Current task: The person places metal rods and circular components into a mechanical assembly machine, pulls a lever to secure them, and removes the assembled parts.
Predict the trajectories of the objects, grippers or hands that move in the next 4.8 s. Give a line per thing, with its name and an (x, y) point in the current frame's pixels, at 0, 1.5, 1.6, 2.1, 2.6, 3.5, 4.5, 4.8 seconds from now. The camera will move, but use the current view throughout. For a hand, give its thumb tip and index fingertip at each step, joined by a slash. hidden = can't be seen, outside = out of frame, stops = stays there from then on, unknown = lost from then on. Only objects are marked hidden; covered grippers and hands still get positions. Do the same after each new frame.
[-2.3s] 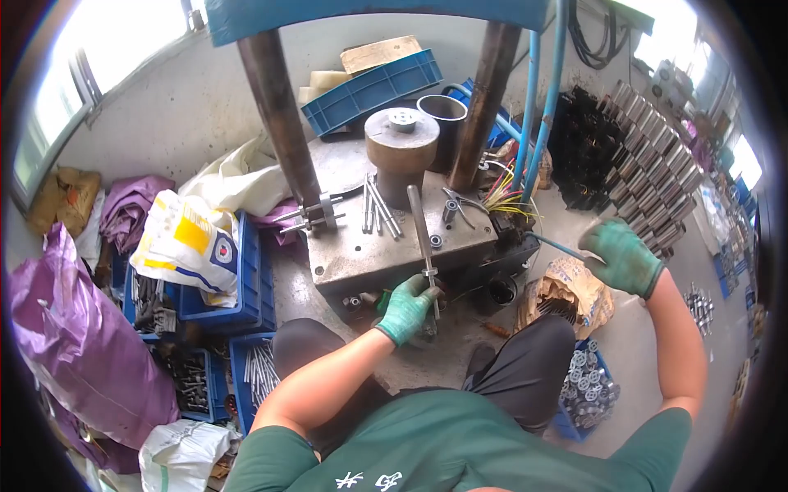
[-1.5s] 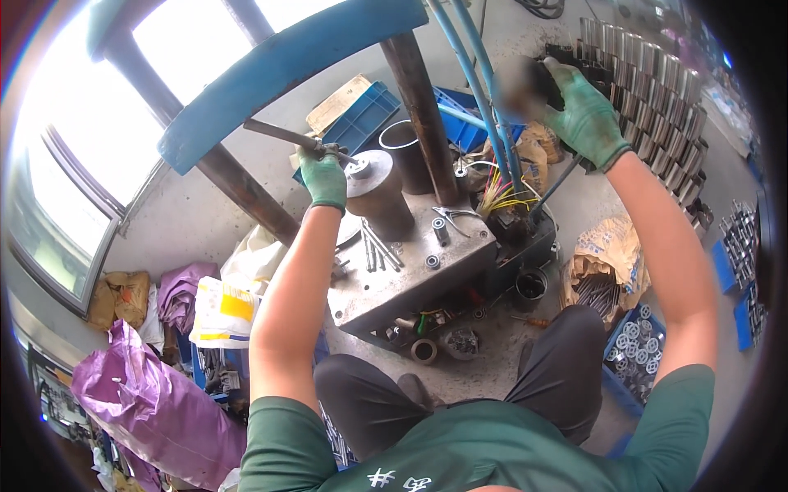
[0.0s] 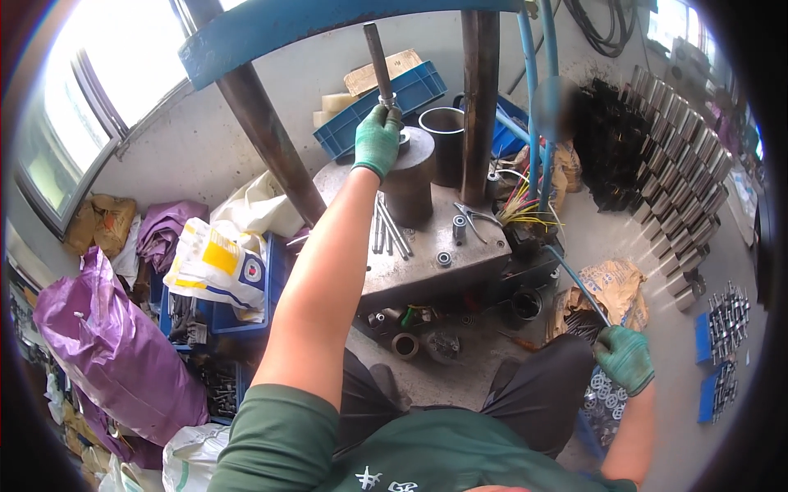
blue press lever with ball knob: (581, 289) (586, 285) (585, 285) (585, 281) (590, 278) (597, 262) (600, 218) (599, 232)
steel sleeve tube: (377, 59) (387, 75) (387, 76) (387, 79) (388, 79) (387, 79) (421, 207) (429, 250)
steel rod with fitted bearing: (392, 116) (395, 118) (395, 119) (395, 121) (396, 122) (395, 123) (444, 285) (444, 301)
round metal rotor: (401, 139) (401, 139) (401, 139) (401, 139) (401, 139) (401, 139) (451, 300) (446, 306)
left hand: (397, 109)/(398, 114) (399, 103)/(401, 109) (400, 103)/(401, 109) (399, 109)/(401, 115) (400, 110)/(403, 116) (398, 109)/(397, 104) (433, 246)/(450, 260) (437, 273)/(448, 281)
right hand: (598, 345)/(601, 345) (610, 338)/(607, 334) (610, 337)/(606, 335) (613, 334)/(605, 320) (618, 322)/(609, 313) (634, 252)/(633, 238) (623, 148)/(626, 142) (632, 179)/(635, 170)

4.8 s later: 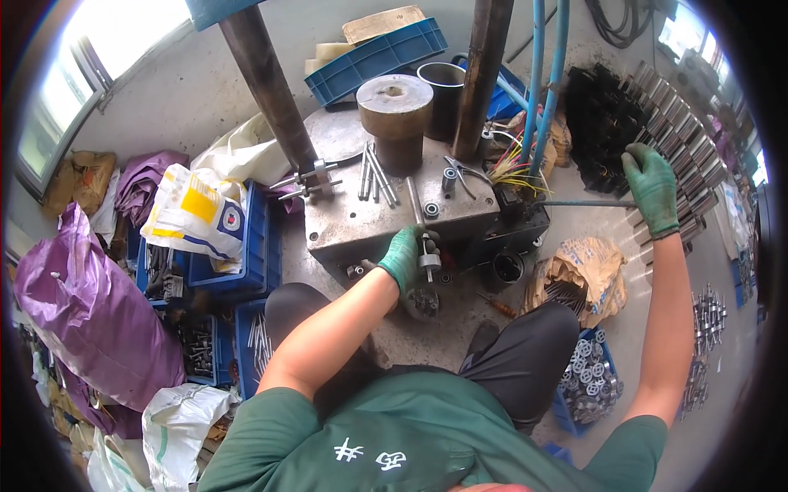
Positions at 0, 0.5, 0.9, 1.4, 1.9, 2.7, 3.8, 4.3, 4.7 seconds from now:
blue press lever with ball knob: (589, 203) (586, 227) (572, 228) (594, 239) stops
steel rod with fitted bearing: (427, 255) (418, 255) (313, 206) (321, 204) hidden hidden (311, 206) stops
round metal rotor: (428, 261) (420, 272) (326, 203) hidden hidden hidden (326, 203) stops
thin steel rod: hidden hidden hidden hidden hidden (382, 180) (390, 215) (410, 207) (452, 245)
small ring bearing: hidden hidden hidden hidden hidden hidden hidden (470, 190) (458, 199)
left hand: (421, 226)/(433, 235) (418, 260)/(422, 257) (292, 205)/(298, 205) (319, 199)/(310, 191) (323, 200)/(324, 195) (331, 211)/(342, 202) (392, 247)/(380, 236) (418, 240)/(416, 223) (446, 282)/(451, 266)
right hand: (627, 156)/(631, 149) (621, 219)/(622, 208) (599, 231)/(600, 217) (509, 224)/(512, 201) (453, 180)/(454, 170) (451, 185)/(448, 174) (469, 192)/(468, 177) (476, 193)/(468, 180) (464, 205)/(457, 191)

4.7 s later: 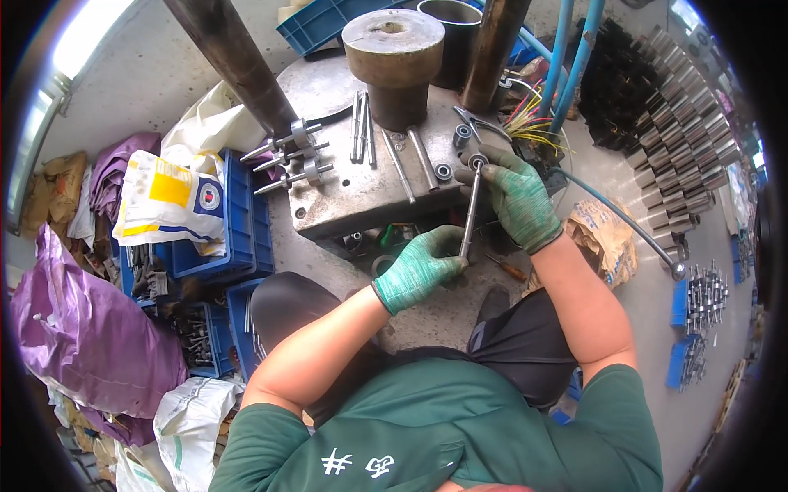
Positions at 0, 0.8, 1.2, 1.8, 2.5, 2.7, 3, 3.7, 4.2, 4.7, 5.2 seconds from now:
thin steel rod: (470, 215) (471, 220) (475, 199) (617, 333) hidden hidden hidden (593, 399) (552, 313) (473, 235) (466, 225)
small ring bearing: (478, 161) (481, 179) (489, 182) hidden hidden hidden hidden hidden (560, 296) (465, 219) (455, 202)
round metal rotor: hidden hidden hidden hidden hidden hidden hidden (613, 381) (577, 273) (462, 97) (412, 15)
left hand: (465, 262)/(469, 240) (462, 262)/(469, 233) (448, 234)/(449, 216) (442, 292)/(454, 273) (427, 292)/(435, 277) (419, 293)/(426, 278) (423, 295)/(430, 281) (431, 300)/(442, 284) (494, 311)/(507, 285) (478, 252)/(485, 247) (473, 229)/(477, 228)
right hand: (487, 169)/(475, 150) (489, 168)/(469, 169) (500, 170)/(478, 168) (611, 342)/(614, 336) (600, 376)/(601, 370) (580, 374)/(590, 372) (578, 368)/(585, 369) (625, 374)/(612, 378) (581, 291)/(572, 242) (449, 123)/(471, 81) (411, 28)/(419, 5)

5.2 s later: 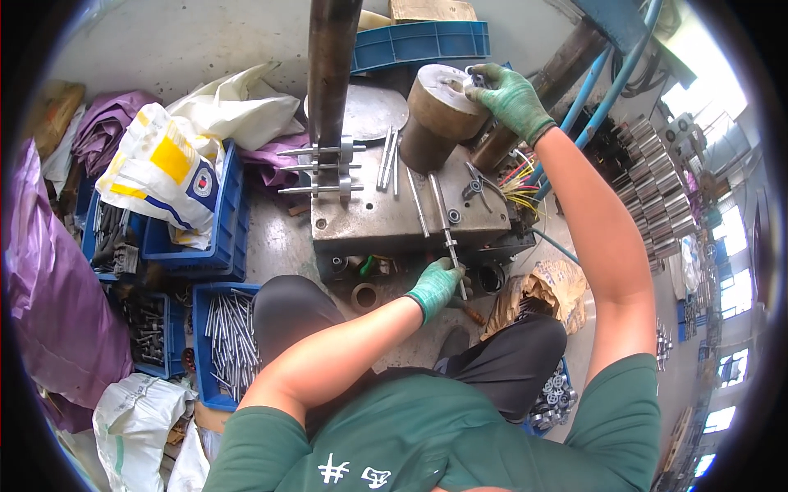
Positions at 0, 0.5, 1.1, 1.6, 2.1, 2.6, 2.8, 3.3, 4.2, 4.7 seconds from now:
blue press lever with ball knob: (557, 246) (557, 246) (580, 263) (588, 235) (583, 219) (580, 225) (583, 241) (567, 271) (565, 272) (562, 279)
steel sleeve tube: (440, 203) (437, 201) (444, 196) (388, 52) outside outside outside outside outside (462, 7)
thin steel rod: (456, 264) (451, 256) (437, 263) (459, 109) (444, 54) (447, 52) (449, 56) (455, 49) stops
small ring bearing: (451, 244) (446, 232) (437, 238) (452, 99) (437, 32) (454, 25) (455, 29) (461, 28) stops
round metal rotor: (475, 81) (458, 79) (464, 84) stops
left hand: (463, 269)/(465, 269) (452, 261)/(451, 258) (439, 273)/(439, 262) (466, 109)/(452, 72) (444, 46)/(442, 17) (452, 46)/(453, 24) (457, 51)/(454, 26) (463, 55)/(458, 54) stops
right hand: (466, 90)/(473, 71) (455, 85)/(466, 68) (609, 294)/(607, 282) (637, 211)/(638, 202) (620, 172)/(638, 159) (623, 188)/(626, 185) (621, 228)/(624, 221) (589, 323)/(586, 313) (590, 324)/(586, 313) (583, 334)/(580, 332)

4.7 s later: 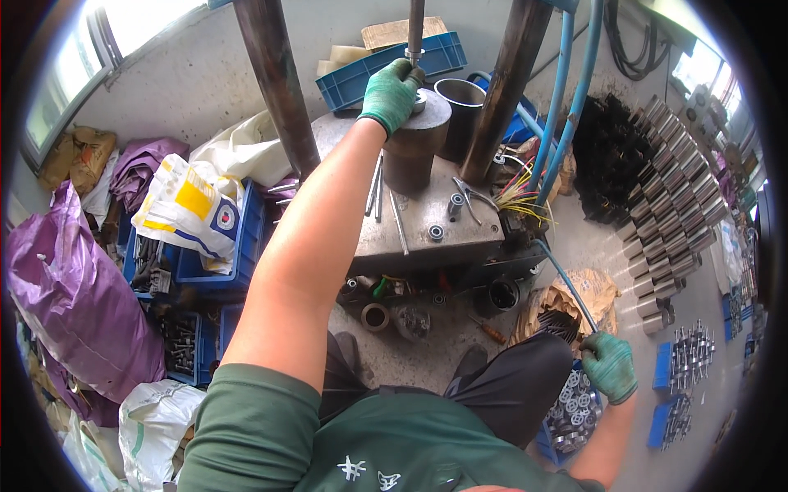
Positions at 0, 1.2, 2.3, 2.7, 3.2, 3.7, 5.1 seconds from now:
blue press lever with ball knob: (571, 289) (592, 261) (572, 283) (573, 282) (573, 281) (574, 280) (598, 216)
steel sleeve tube: (416, 25) (419, 41) (415, 47) stops
thin steel rod: (414, 71) (418, 77) (412, 84) stops
right hand: (588, 350)/(585, 348) (641, 259)/(642, 233) (594, 346)/(588, 338) (596, 343)/(588, 334) (595, 343)/(589, 336) (596, 341)/(588, 335) (638, 140)/(642, 149)

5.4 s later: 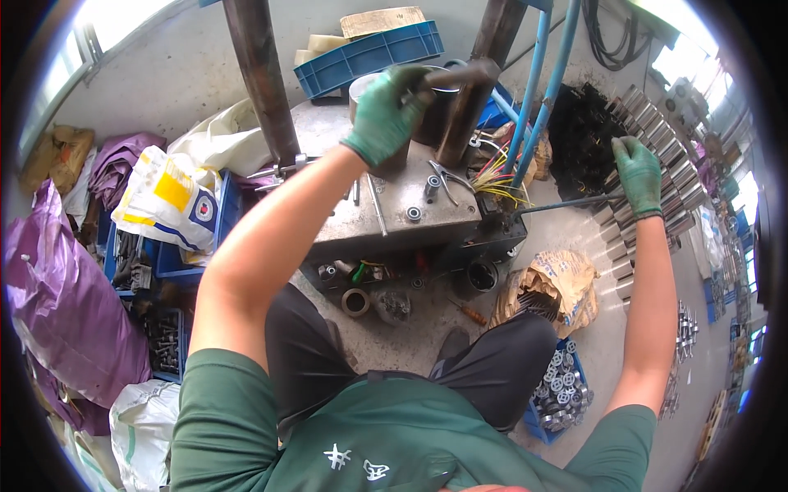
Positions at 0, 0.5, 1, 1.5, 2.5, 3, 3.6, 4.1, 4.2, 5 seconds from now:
blue press lever with ball knob: (573, 203) (545, 238) (572, 251) stops
steel sleeve tube: (458, 75) (402, 204) stops
thin steel rod: (398, 143) (412, 267) (413, 272) (315, 201) (282, 188) stops
round metal rotor: (400, 159) (416, 277) (419, 294) (339, 212) (301, 185) stops
thin steel rod: (377, 204) (377, 204) (377, 204) (377, 204) (377, 204) (377, 204) (376, 219) (394, 229) (404, 230) (422, 240)
small ring bearing: hidden hidden hidden hidden hidden hidden hidden (441, 179) (435, 186) (426, 207)
left hand: (424, 94)/(421, 75) (406, 232)/(419, 247) (415, 250)/(425, 265) (304, 189)/(308, 189) (263, 205)/(263, 200) (365, 224)/(363, 203) (382, 251)/(377, 228) (394, 251)/(399, 243) (403, 256)/(407, 247) (424, 279)/(422, 260)
right hand: (612, 138)/(616, 143) (543, 271)/(549, 253) (451, 236)/(449, 226) (445, 221)/(445, 213) (441, 212)/(439, 204) (445, 196)/(444, 179) (434, 195)/(434, 181) (441, 184)/(440, 172) (438, 190)/(436, 177) (440, 201)/(430, 189)

